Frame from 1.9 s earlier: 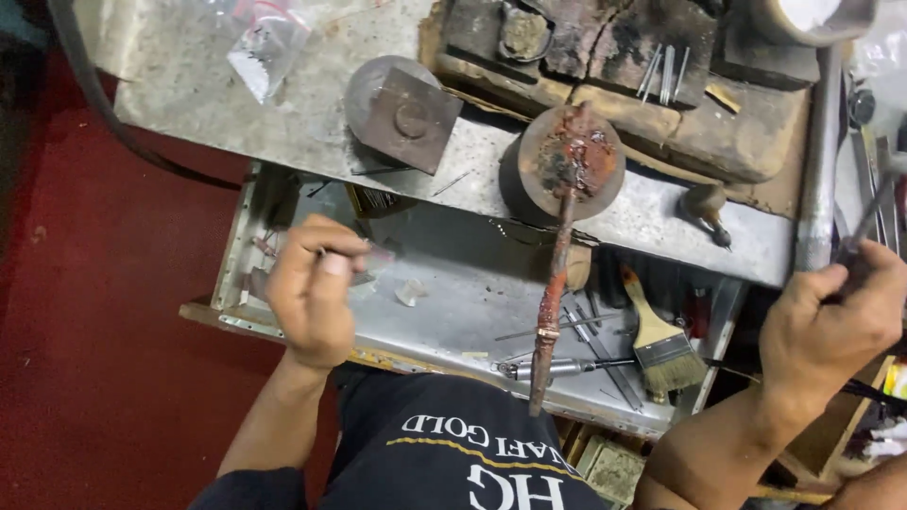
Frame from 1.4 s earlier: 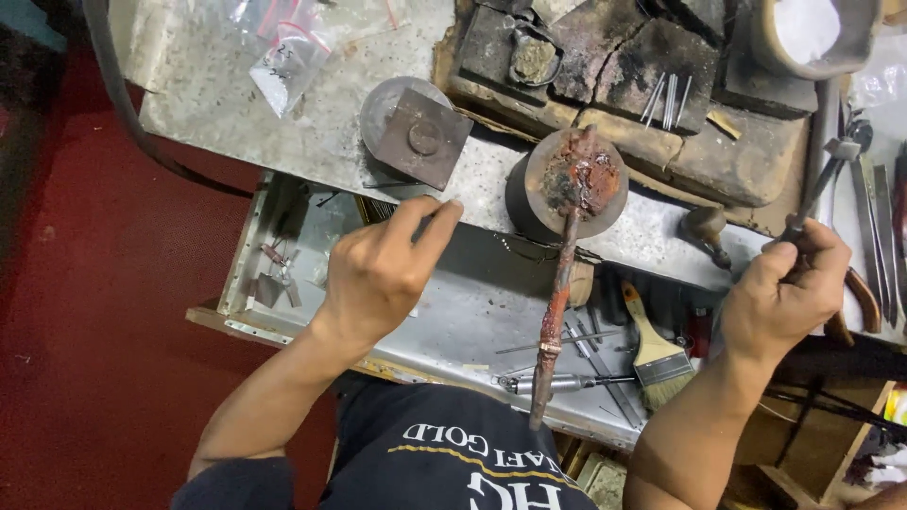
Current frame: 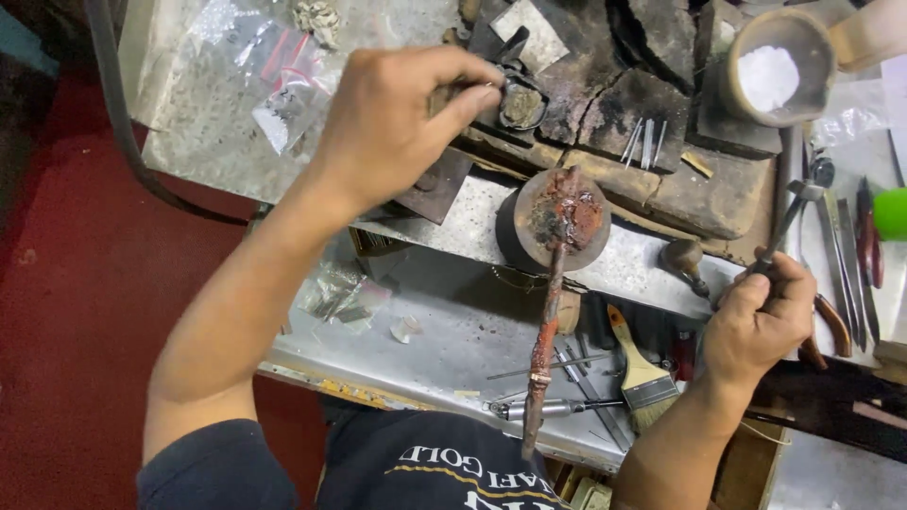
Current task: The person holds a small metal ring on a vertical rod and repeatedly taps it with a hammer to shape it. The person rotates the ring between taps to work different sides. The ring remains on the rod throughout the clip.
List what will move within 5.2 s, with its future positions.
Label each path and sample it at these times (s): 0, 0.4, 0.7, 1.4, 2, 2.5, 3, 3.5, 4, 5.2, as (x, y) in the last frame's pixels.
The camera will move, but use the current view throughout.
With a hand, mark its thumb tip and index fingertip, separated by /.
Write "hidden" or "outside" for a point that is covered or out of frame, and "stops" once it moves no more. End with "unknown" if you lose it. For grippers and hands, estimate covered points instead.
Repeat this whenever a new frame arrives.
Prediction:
small steel hammer: (772, 246) (773, 247) (773, 249) (773, 249) (774, 248) (773, 247) (770, 240) (768, 243) (766, 244) (643, 439)
short thin metal punch: (496, 86) (528, 86) (486, 102) (384, 142) (384, 143) (399, 169) (545, 373) (547, 372) (545, 371) hidden
left hand: (499, 99)/(503, 85) (535, 85)/(534, 69) (488, 49)/(492, 44) (380, 134)/(379, 118) (380, 132)/(379, 117) (396, 161)/(396, 153) (543, 378)/(548, 362) stops
right hand: (765, 282)/(769, 260) (766, 281)/(771, 257) (766, 285)/(773, 259) (767, 286)/(768, 262) (768, 287)/(769, 261) (768, 283)/(773, 256) (764, 276)/(768, 251) (764, 276)/(769, 250) (764, 273)/(769, 251) (705, 498)/(677, 426)

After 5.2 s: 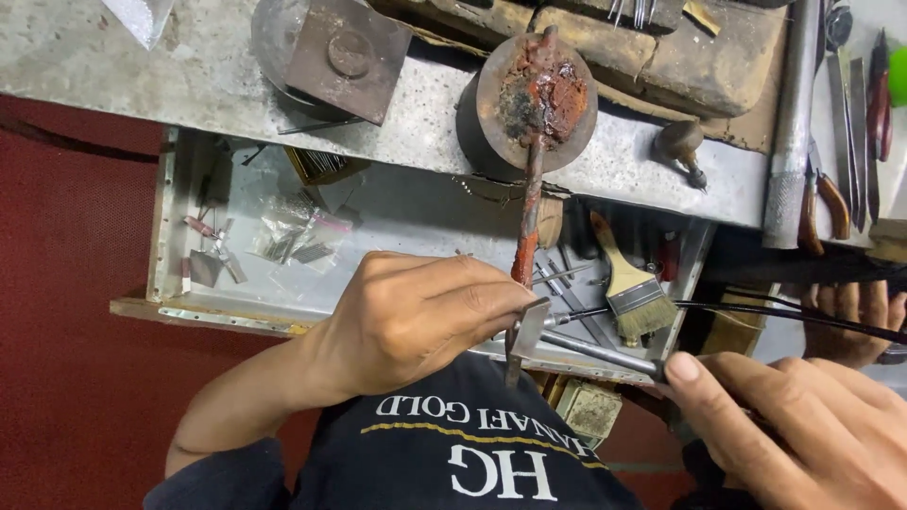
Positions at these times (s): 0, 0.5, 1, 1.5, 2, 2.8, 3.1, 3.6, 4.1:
small steel hammer: (638, 366) (713, 332) (610, 391) (519, 380) (632, 363) (694, 306) (699, 295) (699, 303) (704, 305)
short thin metal punch: hidden (523, 300) (506, 293) (429, 221) (399, 189) (352, 137) stops
longer thin metal punch: hidden hidden hidden hidden hidden (446, 278) (402, 226) (460, 322) (503, 323)
left hand: (525, 314)/(529, 293) (511, 307)/(522, 286) (501, 296)/(513, 282) (434, 238)/(437, 204) (358, 149)/(387, 164) (420, 269)/(434, 255) (393, 232)/(399, 213) (477, 326)/(485, 301) (516, 322)/(524, 303)
right hand: (708, 422)/(677, 349) (722, 322)/(748, 318) (612, 399)/(616, 359) (543, 367)/(547, 348) (635, 371)/(632, 342) (677, 313)/(680, 286) (686, 306)/(696, 288) (689, 310)/(687, 285) (692, 310)/(688, 288)

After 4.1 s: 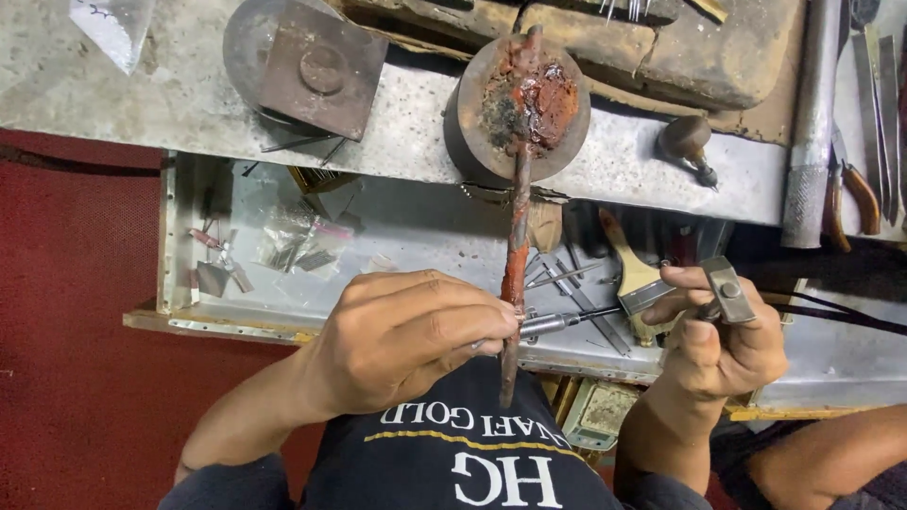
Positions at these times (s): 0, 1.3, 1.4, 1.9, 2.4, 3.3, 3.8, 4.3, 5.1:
small steel hammer: (713, 309) (695, 319) (691, 332) (666, 478) (656, 426) (801, 425) (811, 403) (795, 384) (767, 370)
longer thin metal punch: (485, 343) (480, 333) (480, 332) (498, 342) (510, 355) (503, 319) (495, 314) (498, 287) (505, 276)
left hand: (498, 342)/(507, 322) (507, 331)/(523, 330) (517, 325)/(526, 338) (525, 342)/(518, 348) (513, 329)/(512, 347) (508, 328)/(515, 315) (506, 326)/(509, 311) (505, 310)/(508, 297) (500, 301)/(509, 281)
right hand: (700, 314)/(696, 290) (689, 322)/(687, 301) (690, 338)/(691, 311) (691, 435)/(686, 432) (671, 428)/(686, 395) (813, 429)/(828, 390) (817, 408)/(827, 382) (802, 402)/(816, 366) (762, 371)/(789, 349)

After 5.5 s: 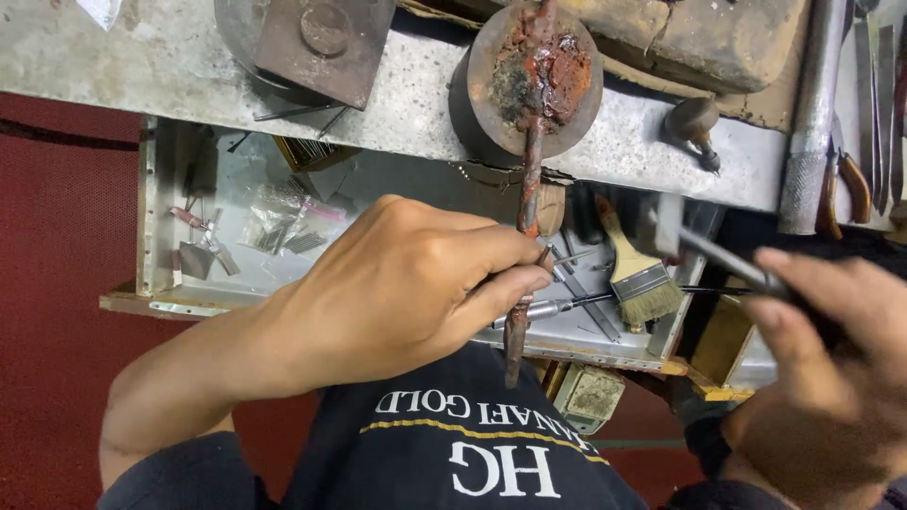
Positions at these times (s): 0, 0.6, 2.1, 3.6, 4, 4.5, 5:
small steel hammer: (758, 279) (720, 243) (826, 297) (770, 281) (749, 264) (736, 261) (748, 280)
short thin metal punch: (333, 120) (333, 120) (333, 120) (333, 120) (333, 120) (347, 140) (525, 302)
longer thin metal punch: (543, 256) (551, 264) (500, 250) (467, 308) (462, 310) (456, 312) (449, 315)
left hand: (538, 280)/(509, 284) (544, 288)/(514, 289) (508, 272)/(509, 276) (468, 314)/(494, 300) (284, 173)/(316, 158) (320, 166)/(348, 139) (510, 312)/(521, 290)
right hand: (760, 292)/(781, 252) (755, 267)/(724, 227) (839, 309)/(821, 288) (775, 289)/(780, 276) (755, 283)/(753, 267) (741, 272)/(746, 258) (750, 293)/(753, 275)

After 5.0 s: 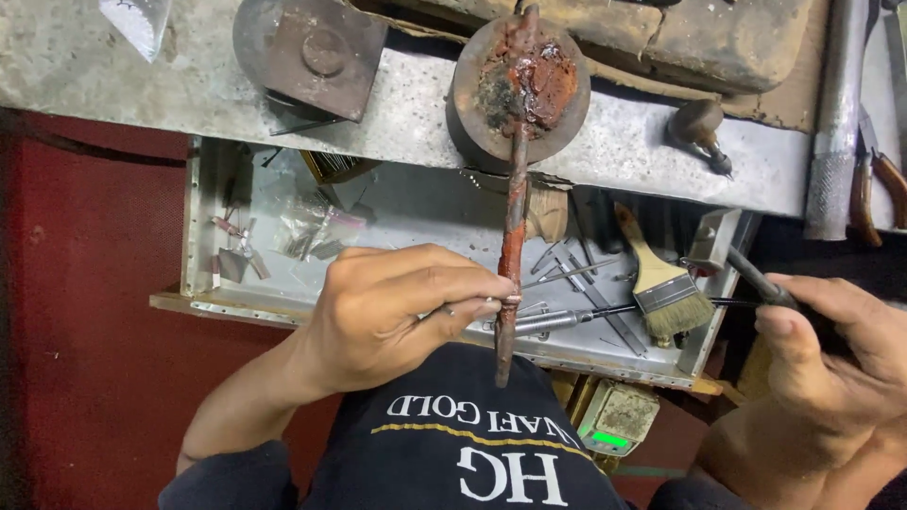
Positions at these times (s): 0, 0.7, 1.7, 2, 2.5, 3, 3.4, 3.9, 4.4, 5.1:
small steel hammer: (765, 288) (780, 304) (655, 358) (669, 379) (654, 357) (826, 339) (813, 290) (790, 261) (794, 278) (794, 288)
short thin metal punch: (506, 299) (508, 301) hidden hidden hidden (457, 253) hidden hidden hidden (490, 258)
longer thin metal punch: (434, 310) (468, 312) (477, 330) (475, 329) (477, 329) (413, 254) (414, 286) (381, 186) (356, 114) (356, 114)
left hand: (492, 308)/(503, 288) (494, 289)/(516, 288) (499, 284)/(503, 290) (508, 305)/(514, 295) (506, 295)/(509, 290) (463, 258)/(472, 249) (455, 292)/(471, 282) (404, 165)/(392, 151) (381, 173)/(368, 165) (483, 275)/(496, 273)
right hand: (765, 300)/(773, 282) (786, 318)/(797, 299) (667, 383)/(685, 331) (684, 403)/(704, 350) (668, 383)/(684, 329) (853, 344)/(856, 330) (813, 296)/(824, 288) (789, 270)/(803, 255) (793, 283)/(802, 275) (790, 293)/(806, 281)

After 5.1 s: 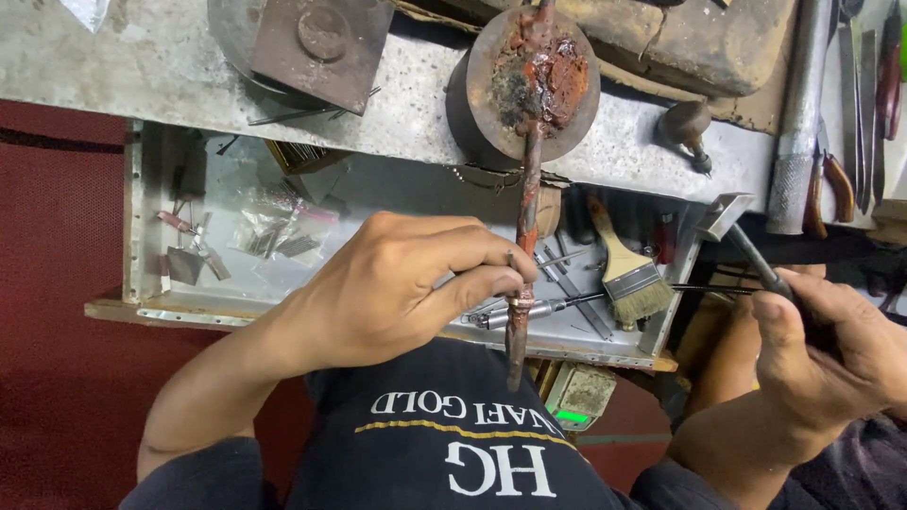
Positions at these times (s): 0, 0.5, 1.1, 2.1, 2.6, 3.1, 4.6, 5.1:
small steel hammer: (772, 280) (763, 278) (737, 332) (690, 385) (820, 384) (795, 374) (750, 461) (859, 387)
short thin metal punch: (513, 264) (520, 260) (536, 284) (521, 301) (512, 310) (521, 320) hidden (517, 275)
left hand: (514, 284)/(522, 279) (516, 280)/(525, 272) (531, 299)/(530, 283) (530, 303)/(536, 308) (515, 312)/(532, 300) (518, 305)/(530, 304) (523, 298)/(537, 314) (522, 290)/(536, 278)
right hand: (771, 286)/(781, 273) (754, 286)/(777, 266) (754, 371)/(766, 302) (711, 417)/(737, 360) (841, 391)/(832, 364) (821, 393)/(805, 374) (822, 377)/(848, 336) (861, 412)/(862, 384)

